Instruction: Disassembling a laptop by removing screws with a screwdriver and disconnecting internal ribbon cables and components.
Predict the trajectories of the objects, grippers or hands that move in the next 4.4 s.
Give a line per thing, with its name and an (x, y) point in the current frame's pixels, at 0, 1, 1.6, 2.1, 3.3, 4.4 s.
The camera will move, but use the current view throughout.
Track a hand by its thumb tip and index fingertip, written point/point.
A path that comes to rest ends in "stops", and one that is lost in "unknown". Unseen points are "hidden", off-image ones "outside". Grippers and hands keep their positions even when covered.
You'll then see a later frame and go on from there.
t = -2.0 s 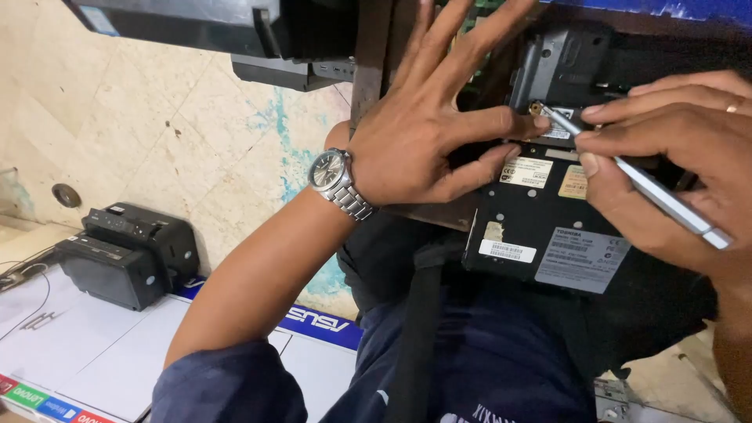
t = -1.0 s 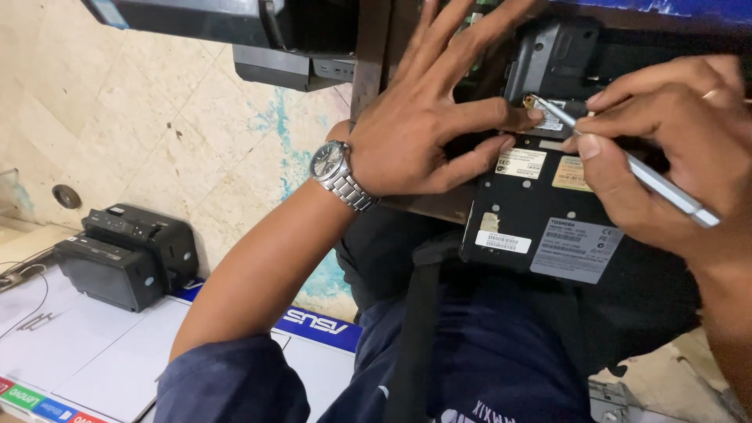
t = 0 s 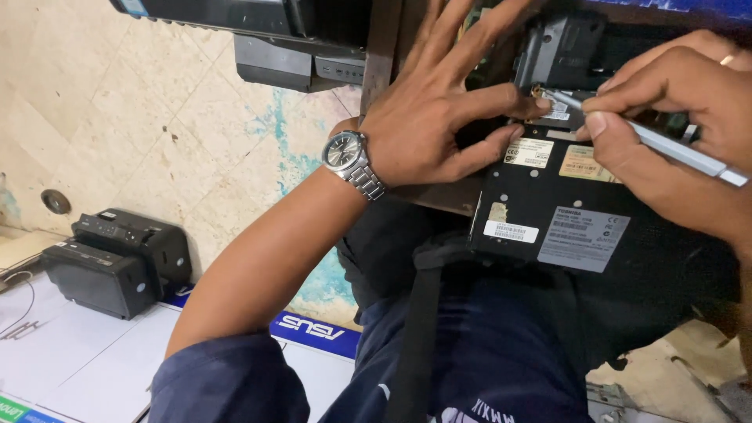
silver precision screwdriver: (646, 137) (589, 168) (656, 153) (596, 147) (601, 145) (645, 146)
left hand: (518, 125)/(541, 106) (520, 125)/(533, 109) (521, 127)/(540, 107) (517, 121)/(534, 104) (519, 88)/(564, 16) (516, 148)/(546, 104)
right hand: (594, 119)/(597, 109) (561, 160)/(568, 145) (613, 147)/(612, 127) (555, 159)/(569, 144) (570, 154)/(574, 137) (593, 135)/(598, 117)

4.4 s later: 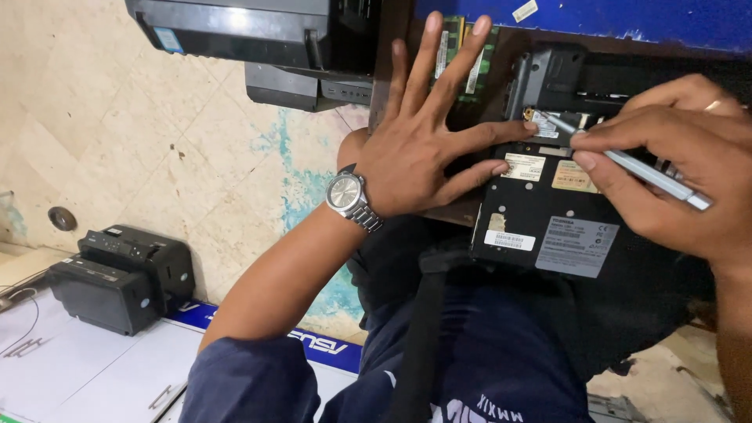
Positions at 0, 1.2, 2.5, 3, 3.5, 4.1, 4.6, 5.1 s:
silver precision screwdriver: (624, 160) (617, 156) (675, 178) outside outside outside outside outside
left hand: (510, 163)/(535, 123) (511, 163)/(531, 130) (510, 164)/(536, 122) (508, 165)/(542, 123) (517, 190)/(542, 139) (565, 239)/(563, 145) (598, 235)/(571, 140) (535, 281)/(609, 185)
right hand: (577, 151)/(581, 135) (605, 147)/(573, 127) (676, 210)/(648, 164) unknown

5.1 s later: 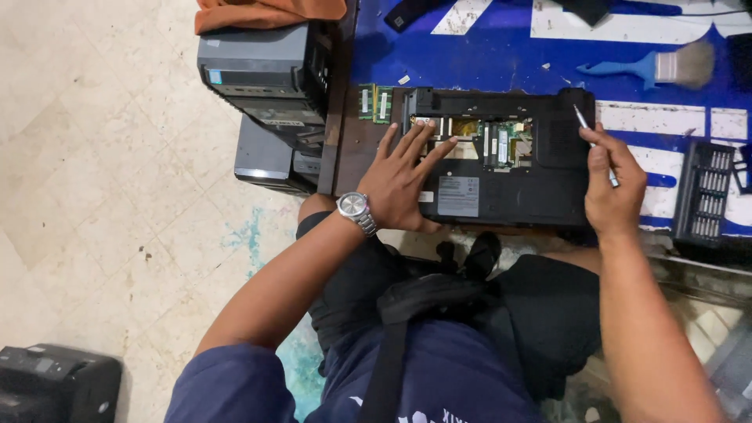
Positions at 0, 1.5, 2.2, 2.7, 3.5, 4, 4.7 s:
silver precision screwdriver: (596, 146) (636, 142) (636, 155) stops
black Toshiba laptop: (498, 156) (498, 156) (509, 169) (510, 177) (493, 166) stops
green RAM module: (383, 105) (383, 105) (383, 105) (383, 105) (383, 105) (384, 104) (490, 117)
left hand: (443, 233)/(455, 139) (447, 233)/(453, 147) (471, 269)/(470, 180) (434, 265)/(458, 225) (370, 134)/(378, 100) (379, 118)/(380, 85) (473, 128)/(475, 114)
right hand: (597, 147)/(585, 132) (635, 170)/(619, 138) (547, 206)/(608, 180) (550, 199)/(604, 156) (561, 146)/(586, 115) (567, 141)/(581, 124) (556, 146)/(575, 113)

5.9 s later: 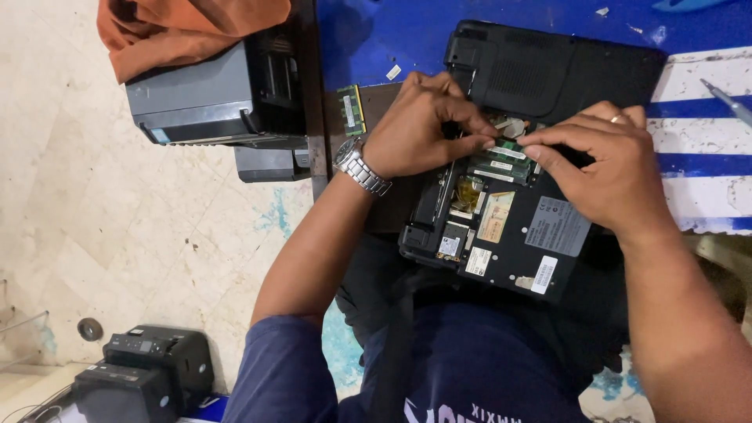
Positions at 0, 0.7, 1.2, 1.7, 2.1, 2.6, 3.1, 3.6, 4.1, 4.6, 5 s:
green RAM module: (351, 110) (351, 110) (351, 110) (351, 110) (351, 110) (351, 110) (351, 110) (351, 110) (356, 109) (364, 107) (476, 167)
left hand: (491, 144)/(493, 136) (494, 143)/(492, 138) (496, 139)/(494, 140) (495, 141)/(492, 138) (491, 142)/(492, 142) (495, 144)/(489, 131) (489, 152)/(499, 131) (480, 152)/(489, 140) (349, 113)/(361, 69) (368, 114)/(357, 101) (488, 186)/(469, 169)
right hand: (526, 150)/(525, 145) (528, 145)/(530, 143) (529, 145)/(529, 143) (529, 150)/(528, 143) (527, 150)/(524, 145) (524, 146)/(526, 141) (524, 145)/(533, 147) (524, 149)/(529, 148) (540, 136)/(549, 146) (547, 131)/(554, 140) (483, 190)/(496, 187)

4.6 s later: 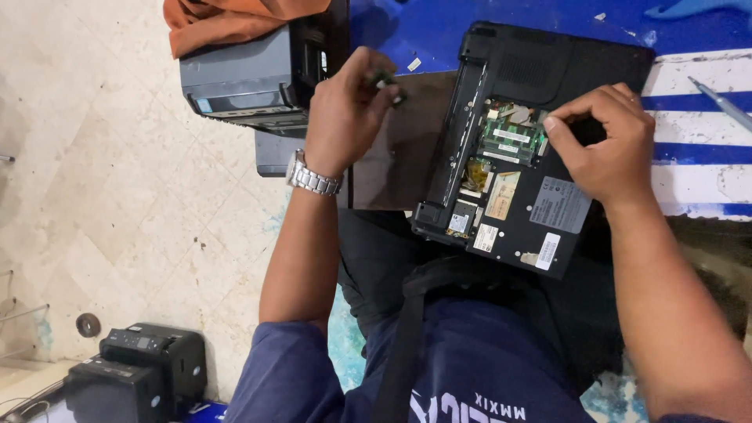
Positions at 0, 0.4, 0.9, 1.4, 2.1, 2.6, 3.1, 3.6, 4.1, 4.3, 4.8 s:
green RAM module: (389, 87) (487, 144) (514, 137) (509, 134) (508, 139) (509, 137) (515, 129) (514, 129) (511, 133) (511, 136) (525, 173)
left hand: (393, 91)/(385, 77) (498, 152)/(482, 138) (501, 135)/(503, 127) (497, 134)/(485, 144) (496, 138)/(489, 142) (497, 137)/(487, 141) (499, 133)/(498, 127) (497, 136)/(489, 138) (492, 139)/(487, 137) (493, 140)/(484, 142) (460, 254)/(503, 247)
right hand: (552, 116)/(557, 123) (493, 164)/(505, 157) (532, 133)/(536, 129) (523, 138)/(529, 131) (521, 143)/(524, 135) (521, 144)/(523, 133) (532, 135)/(522, 122) (524, 143)/(522, 132) (516, 143)/(514, 141) (520, 141)/(520, 137) (567, 88)/(616, 29)

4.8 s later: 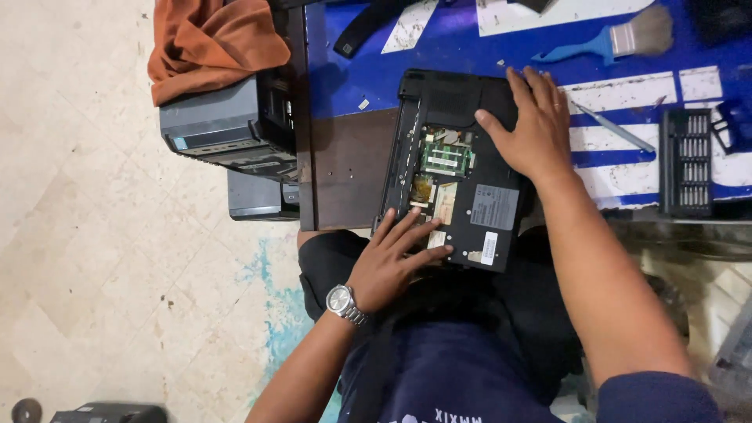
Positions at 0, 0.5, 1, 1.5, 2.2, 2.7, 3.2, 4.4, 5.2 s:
black Toshiba laptop: (458, 169) (470, 193) (479, 185) stops
left hand: (417, 259)/(450, 245) (391, 247)/(372, 220) (318, 183)/(313, 167) (335, 179)/(333, 173) (320, 133)/(319, 131) (315, 140)/(316, 109) (353, 176)/(351, 174) (341, 129)/(350, 131) (350, 125)/(351, 126)
right hand: (482, 112)/(510, 69) (532, 177)/(569, 136) (542, 185)/(577, 152) stops

